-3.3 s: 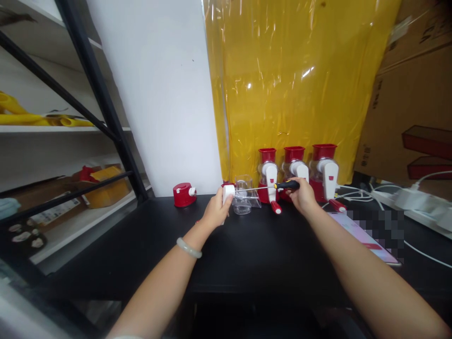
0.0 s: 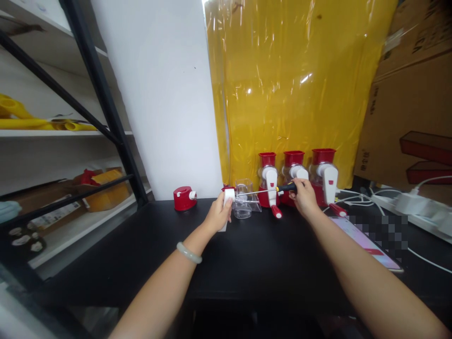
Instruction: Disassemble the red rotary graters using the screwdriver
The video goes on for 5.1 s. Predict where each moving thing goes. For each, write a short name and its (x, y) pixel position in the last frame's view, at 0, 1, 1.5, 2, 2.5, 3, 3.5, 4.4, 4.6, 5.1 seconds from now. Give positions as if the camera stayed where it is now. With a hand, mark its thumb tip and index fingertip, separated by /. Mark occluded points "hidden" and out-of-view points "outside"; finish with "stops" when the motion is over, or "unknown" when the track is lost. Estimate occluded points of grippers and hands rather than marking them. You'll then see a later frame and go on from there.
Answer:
right hand: (293, 177)/(296, 181) (294, 177)/(293, 183) (288, 180)/(288, 189) (294, 178)/(291, 184) unknown

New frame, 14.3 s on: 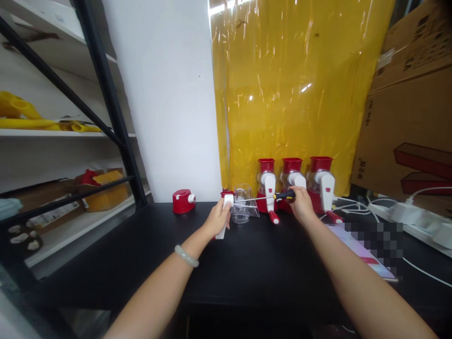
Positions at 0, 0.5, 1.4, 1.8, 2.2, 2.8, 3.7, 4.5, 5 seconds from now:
white crank handle with red grip: (225, 216) (223, 216) (216, 209) (221, 211) (222, 211) (222, 212) (219, 210) (222, 212) (218, 210)

